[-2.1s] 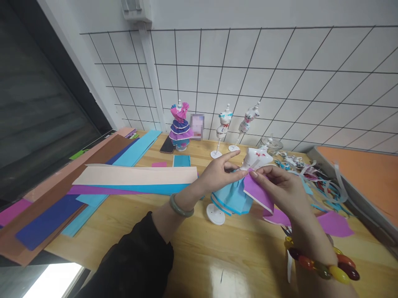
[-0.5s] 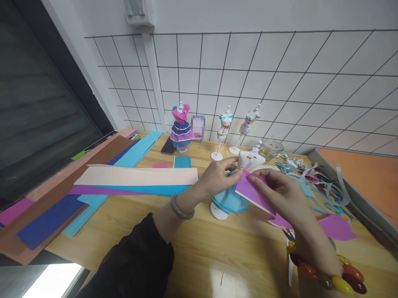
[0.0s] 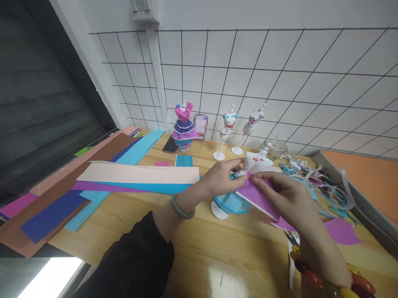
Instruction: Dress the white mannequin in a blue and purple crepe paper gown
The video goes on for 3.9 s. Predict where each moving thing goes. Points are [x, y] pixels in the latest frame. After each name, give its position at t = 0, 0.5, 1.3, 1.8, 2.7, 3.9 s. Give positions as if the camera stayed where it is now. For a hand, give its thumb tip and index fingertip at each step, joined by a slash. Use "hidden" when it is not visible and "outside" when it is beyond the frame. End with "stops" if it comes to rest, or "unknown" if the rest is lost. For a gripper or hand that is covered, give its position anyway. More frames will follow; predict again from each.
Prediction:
left hand: [248, 177]/[252, 171] [250, 178]/[253, 169] [251, 177]/[254, 167] [253, 186]/[254, 167] [254, 186]/[252, 163] [256, 192]/[253, 162]
right hand: [253, 180]/[250, 180] [253, 181]/[252, 179] [252, 182]/[251, 182] [256, 186]/[251, 184] [258, 183]/[254, 183] [255, 179]/[259, 186]

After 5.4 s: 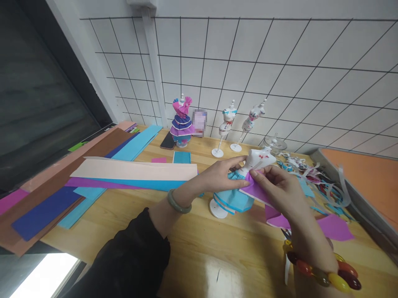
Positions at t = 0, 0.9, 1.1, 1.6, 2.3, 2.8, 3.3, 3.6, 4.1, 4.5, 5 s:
white mannequin with blue paper skirt: [239, 186] [234, 185] [234, 186] [233, 186] [233, 186] [233, 186] [234, 186] [234, 187] [234, 187] [232, 186] [225, 177]
purple crepe paper strip with white edge: [257, 191] [251, 191] [254, 193] [256, 197] [257, 198] [256, 197] [255, 195] [255, 195] [253, 193] [250, 191] [242, 173]
left hand: [252, 185]/[251, 160] [250, 175]/[251, 164] [249, 174]/[251, 166] [251, 176]/[252, 166] [249, 178]/[253, 167] [248, 181]/[252, 169] [251, 183]/[254, 168] [251, 183]/[254, 171] [251, 180]/[254, 169] [252, 173]/[251, 165] [240, 158]/[236, 152]
right hand: [250, 172]/[254, 179] [247, 177]/[251, 181] [247, 178]/[252, 181] [251, 179]/[250, 181] [251, 185]/[246, 183] [251, 182]/[250, 184] [249, 179]/[254, 186] [248, 178]/[255, 186] [249, 176]/[253, 182] [248, 175]/[249, 179] [242, 185]/[241, 174]

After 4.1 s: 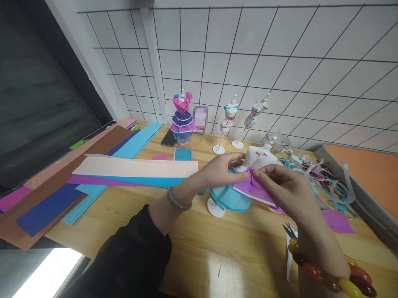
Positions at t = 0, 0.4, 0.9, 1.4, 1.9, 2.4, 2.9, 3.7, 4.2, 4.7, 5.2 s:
white mannequin with blue paper skirt: [236, 184] [234, 183] [227, 174] [226, 175] [230, 175] [229, 180] stops
purple crepe paper strip with white edge: [256, 190] [252, 188] [245, 170] [239, 167] [243, 183] [245, 192] [247, 194] [247, 193] stops
left hand: [253, 177]/[256, 166] [255, 170]/[253, 162] [242, 154]/[238, 149] [241, 153]/[239, 146] [246, 164]/[240, 139] [247, 173]/[250, 158] [248, 180]/[252, 159] [247, 177]/[249, 163] [248, 179]/[250, 163] [248, 179]/[249, 162] [249, 179]/[250, 159]
right hand: [252, 172]/[255, 179] [250, 172]/[251, 176] [244, 182]/[243, 171] [238, 186]/[233, 183] [257, 170]/[252, 168] [246, 178]/[250, 187] [243, 179]/[246, 186] [249, 183]/[247, 181] [250, 182]/[249, 182] [248, 186]/[250, 181] [246, 183]/[252, 182]

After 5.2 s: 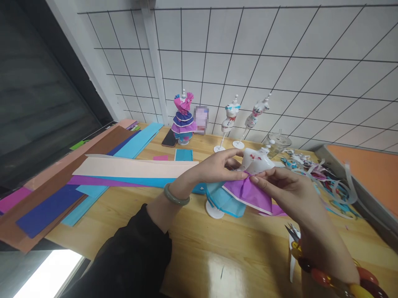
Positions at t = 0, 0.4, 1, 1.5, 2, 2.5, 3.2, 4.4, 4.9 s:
left hand: [251, 179]/[252, 159] [253, 177]/[255, 160] [255, 178]/[253, 170] [253, 177]/[249, 156] [252, 177]/[251, 157] [249, 176]/[248, 150] [248, 177]/[248, 148] [250, 177]/[250, 148] [250, 178]/[251, 150]

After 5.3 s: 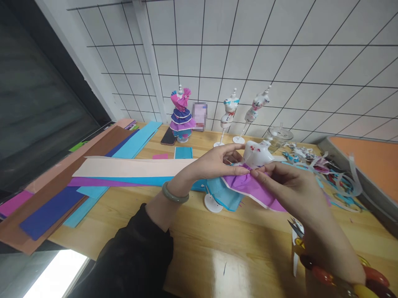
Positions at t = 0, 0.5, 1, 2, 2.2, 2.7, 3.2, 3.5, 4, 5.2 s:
purple crepe paper strip with white edge: [255, 189] [253, 188] [253, 188] [252, 186] [251, 185] [250, 186] [252, 189] [251, 186] [251, 185] [250, 170]
left hand: [251, 174]/[253, 154] [256, 173]/[251, 165] [251, 171]/[248, 142] [248, 171]/[249, 141] [247, 170]/[248, 140] [248, 170]/[248, 144] [247, 169]/[249, 144] [248, 170]/[250, 143] [248, 170]/[251, 144] [247, 154]/[226, 126]
right hand: [250, 173]/[255, 179] [248, 174]/[252, 175] [248, 174]/[253, 178] [249, 171]/[249, 171] [248, 171]/[248, 172] [248, 177]/[247, 177] [249, 177]/[246, 176] [249, 173]/[247, 172] [247, 170]/[248, 174] [245, 175]/[251, 157]

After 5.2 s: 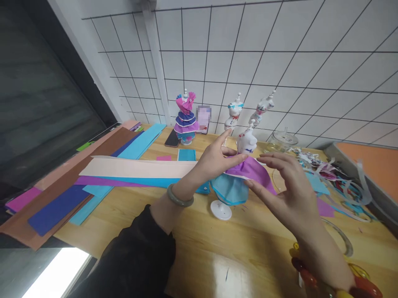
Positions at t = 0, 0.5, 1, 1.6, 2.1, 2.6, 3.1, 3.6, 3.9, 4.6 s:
white mannequin with blue paper skirt: [233, 175] [234, 180] [231, 180] [233, 184] [234, 183] [234, 184] [235, 185] stops
purple crepe paper strip with white edge: [254, 174] [242, 169] [242, 177] [249, 189] [248, 188] [247, 188] [249, 186] [249, 187] [254, 193] [258, 195]
left hand: [251, 157]/[230, 129] [248, 153]/[229, 131] [249, 162]/[237, 130] [247, 170]/[250, 145] [248, 170]/[255, 149] [249, 170]/[256, 153] [253, 173]/[262, 162] [250, 173]/[262, 158] [248, 173]/[257, 153] [251, 176]/[258, 153]
right hand: [249, 179]/[256, 160] [250, 183]/[239, 178] [265, 182]/[257, 176] [248, 177]/[251, 189] [248, 176]/[253, 181] [250, 174]/[252, 177] [251, 173]/[253, 178] [251, 175]/[253, 179] [251, 175]/[250, 178] [254, 178]/[251, 178]

